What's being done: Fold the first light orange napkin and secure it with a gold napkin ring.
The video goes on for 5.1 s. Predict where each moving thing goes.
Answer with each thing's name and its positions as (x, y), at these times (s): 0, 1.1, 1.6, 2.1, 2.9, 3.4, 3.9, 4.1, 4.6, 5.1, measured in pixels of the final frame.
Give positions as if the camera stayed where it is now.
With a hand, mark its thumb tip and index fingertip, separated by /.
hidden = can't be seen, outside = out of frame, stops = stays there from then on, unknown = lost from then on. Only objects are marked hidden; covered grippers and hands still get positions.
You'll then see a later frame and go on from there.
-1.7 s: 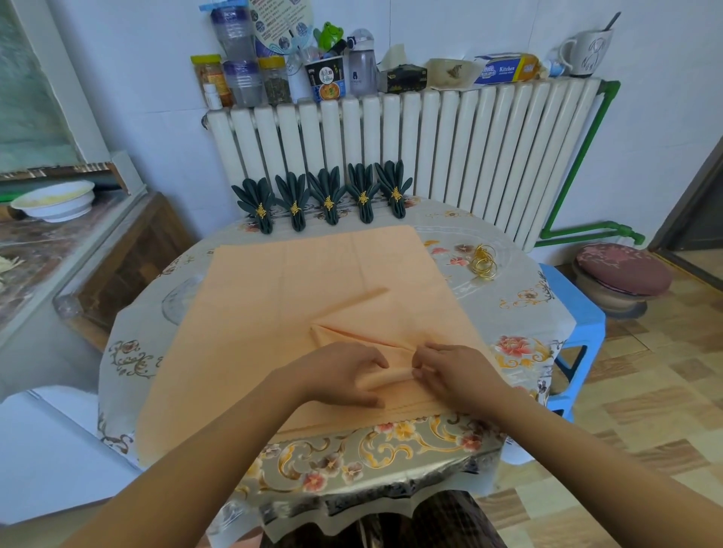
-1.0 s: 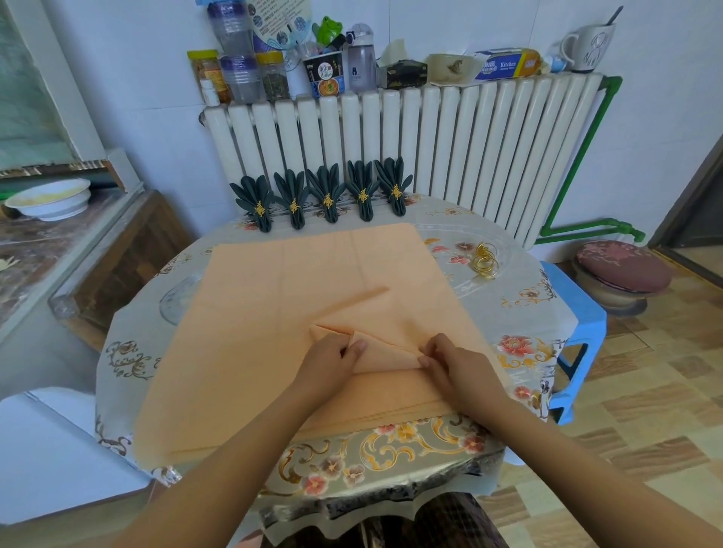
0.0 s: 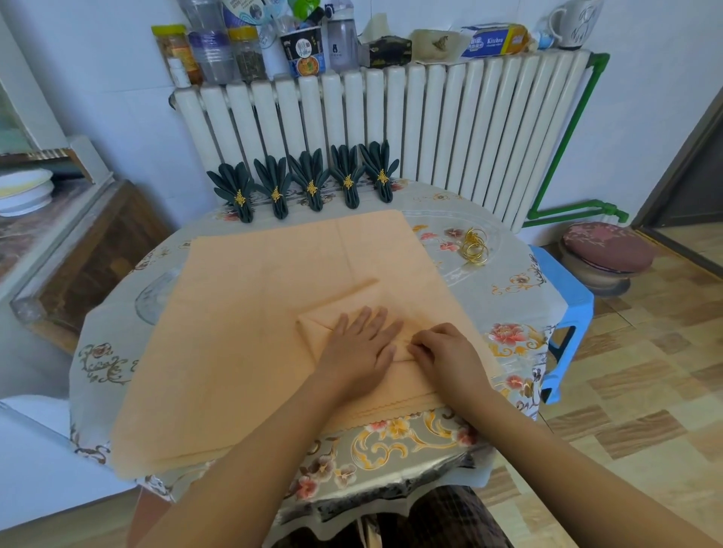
light orange napkin: (361, 323) (375, 340) (379, 338) (385, 343) (374, 347) (374, 346) (373, 345) (363, 335) (356, 371) (342, 360)
left hand: (391, 342)/(399, 314) (401, 311)/(416, 307) (404, 313)/(401, 312) (383, 335)/(383, 333) (376, 339)/(376, 332) (377, 344)/(383, 314) (365, 352)/(368, 330) (353, 327)/(351, 314) (347, 390)/(329, 368) (340, 348)/(308, 336)
right hand: (412, 345)/(414, 344) (419, 336)/(416, 337) (421, 332)/(417, 334) (423, 360)/(430, 350) (422, 357)/(421, 355) (407, 346)/(413, 332) (406, 344)/(410, 334) (420, 329)/(409, 321) (400, 381)/(405, 367) (399, 377)/(399, 354)

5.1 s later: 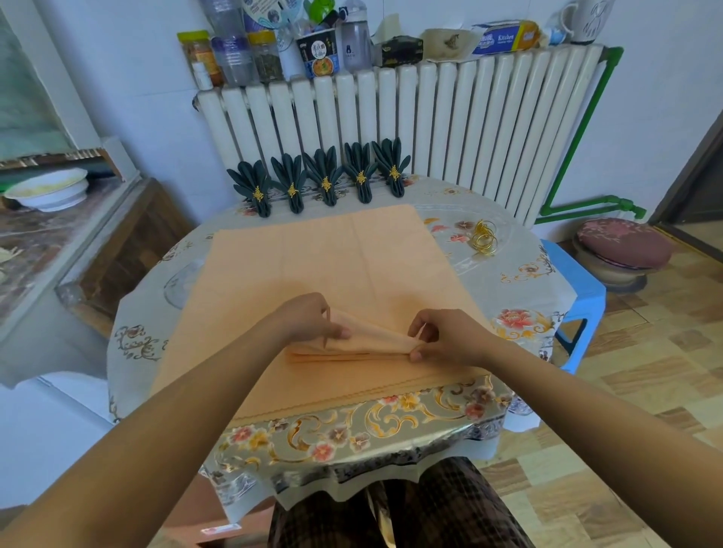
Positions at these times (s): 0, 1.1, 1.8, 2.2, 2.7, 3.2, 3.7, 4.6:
light orange napkin: (355, 341) (355, 345) (367, 348) (374, 343) (374, 340) (380, 327) stops
left hand: (353, 330)/(323, 319) (368, 355)/(385, 320) (368, 345)/(385, 319) (371, 338)/(375, 332) (375, 343)/(375, 336) (382, 334)/(389, 309) (387, 323)/(389, 298) (380, 321)/(391, 297)
right hand: (409, 357)/(409, 336) (406, 342)/(400, 336) (412, 364)/(404, 348) (407, 351)/(405, 348) (407, 347)/(404, 347) (410, 331)/(408, 333) (406, 334)/(413, 326) (403, 323)/(396, 313)

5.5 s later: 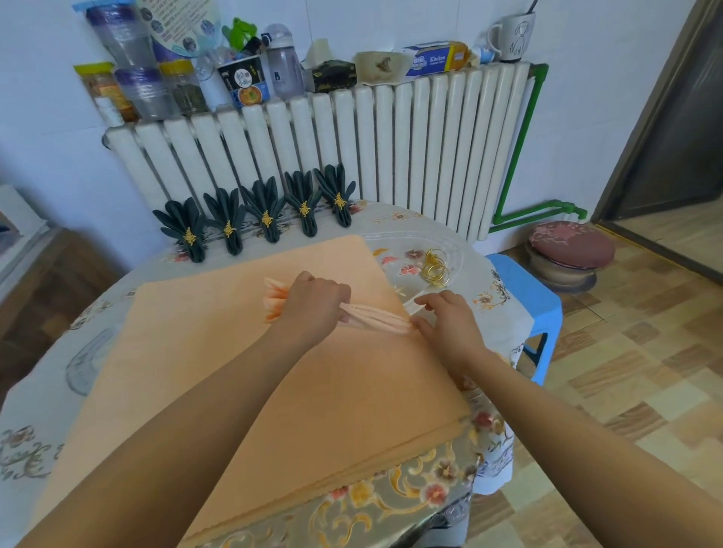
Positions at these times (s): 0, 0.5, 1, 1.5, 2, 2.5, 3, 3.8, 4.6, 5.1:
light orange napkin: (350, 313) (360, 295) (357, 297) (341, 310) (316, 338) (316, 364) (313, 375) (321, 380) (316, 388) (330, 343)
gold napkin ring: hidden (439, 275) (443, 279) (410, 313) (351, 346) (336, 372) (335, 392) (327, 393) (318, 400) (333, 352)
left hand: (347, 301)/(345, 298) (363, 282)/(358, 279) (358, 285)/(355, 281) (345, 304)/(340, 300) (335, 343)/(329, 335) (331, 379)/(348, 324) (305, 377)/(316, 376) (292, 359)/(287, 369) (282, 366)/(289, 380) (294, 333)/(303, 343)
right hand: (416, 313)/(417, 297) (424, 276)/(454, 263) (433, 281)/(449, 269) (398, 322)/(407, 302) (338, 360)/(348, 344) (329, 389)/(332, 382) (318, 405)/(329, 385) (312, 354)/(322, 377) (322, 359)/(329, 376) (341, 322)/(337, 343)

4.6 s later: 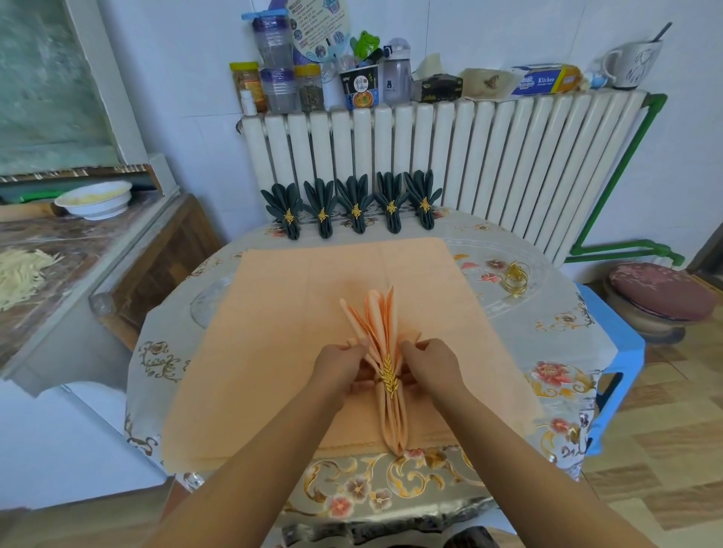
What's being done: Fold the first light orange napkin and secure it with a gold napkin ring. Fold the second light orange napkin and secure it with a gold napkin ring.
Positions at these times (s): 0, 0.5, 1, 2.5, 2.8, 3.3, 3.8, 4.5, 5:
light orange napkin: (386, 367) (404, 330) (453, 252) (457, 212) stops
gold napkin ring: (389, 377) (408, 339) (456, 260) (462, 221) stops
light orange napkin: (337, 330) (337, 330) (337, 330) (337, 330) (337, 330) (337, 330) (337, 330) (355, 320) (355, 329)
left hand: (365, 338)/(368, 352) (381, 311)/(388, 321) (443, 224)/(447, 233) (424, 230)/(436, 245) (392, 282)/(401, 288) (349, 368)/(359, 371) (364, 439)/(363, 422) (350, 403)/(352, 403) (344, 418)/(315, 430)
right hand: (403, 339)/(405, 356) (425, 309)/(420, 327) (473, 219)/(469, 236) (464, 231)/(457, 239) (442, 272)/(432, 276) (395, 358)/(386, 361) (379, 438)/(373, 411) (388, 391)/(385, 389) (429, 404)/(437, 410)

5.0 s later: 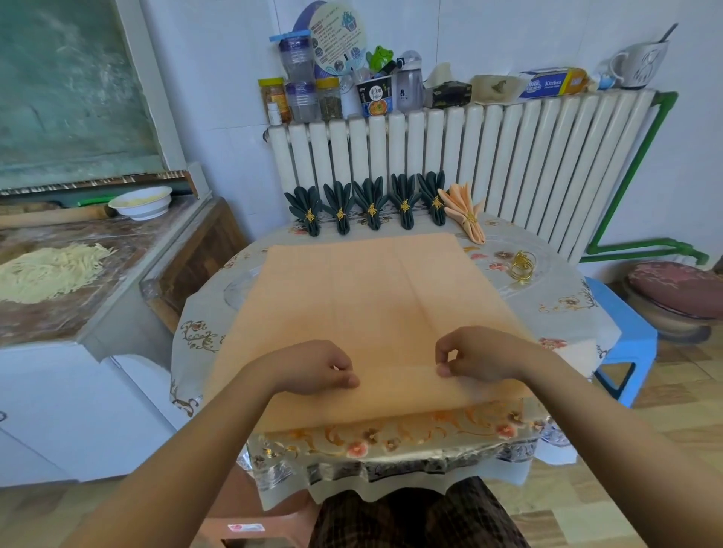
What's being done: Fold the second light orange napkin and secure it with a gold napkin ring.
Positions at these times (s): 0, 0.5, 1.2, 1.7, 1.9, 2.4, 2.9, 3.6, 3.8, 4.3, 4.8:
light orange napkin: (371, 314) (373, 340) (370, 335) (377, 341) (377, 339) (381, 335) (380, 318) (378, 309) (378, 310) (383, 314) (395, 343)
left hand: (359, 376)/(334, 386) (322, 319)/(317, 320) (307, 277)/(299, 281) (305, 276)/(298, 278) (301, 275)/(296, 278) (303, 269)/(300, 273) (365, 293)/(364, 285) (349, 324)/(348, 329) (350, 345)/(350, 341) (353, 351)/(353, 357) (361, 382)/(359, 388)
right hand: (434, 365)/(441, 370) (414, 302)/(413, 303) (395, 259)/(402, 262) (415, 257)/(424, 259) (422, 254)/(427, 256) (433, 252)/(431, 253) (372, 294)/(368, 294) (403, 321)/(401, 325) (419, 337)/(416, 333) (436, 341)/(438, 348) (446, 379)/(449, 382)

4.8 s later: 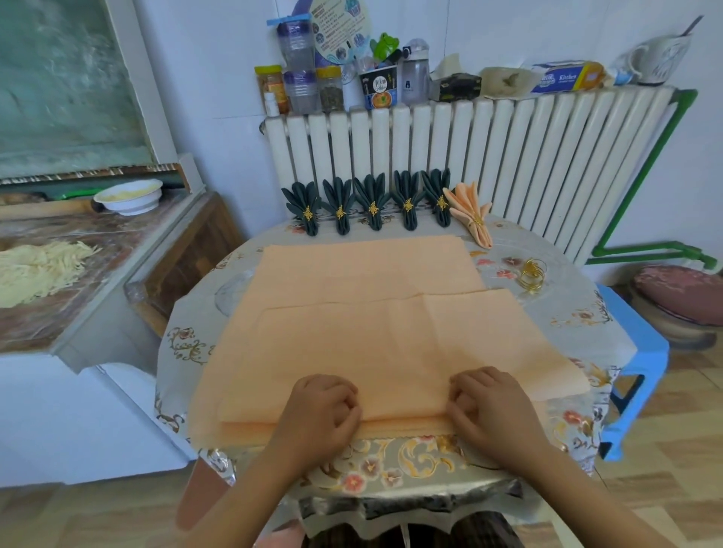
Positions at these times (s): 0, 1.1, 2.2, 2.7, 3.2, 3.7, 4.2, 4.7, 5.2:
light orange napkin: (395, 354) (390, 355) (412, 349) (413, 349) (410, 352) (414, 353) stops
left hand: (360, 406)/(357, 410) (281, 325)/(253, 315) (317, 355)/(320, 340) (310, 370)/(312, 340) (310, 377)/(310, 345) (318, 379)/(314, 344) (331, 367)/(323, 334) (336, 383)/(324, 343) (347, 383)/(337, 345)
right hand: (452, 404)/(455, 406) (362, 372)/(369, 355) (364, 378)/(366, 373) (369, 368)/(371, 364) (377, 389)/(374, 377) (377, 390)/(371, 378) (381, 396)/(376, 380) (378, 400)/(373, 396) (376, 392)/(371, 365)

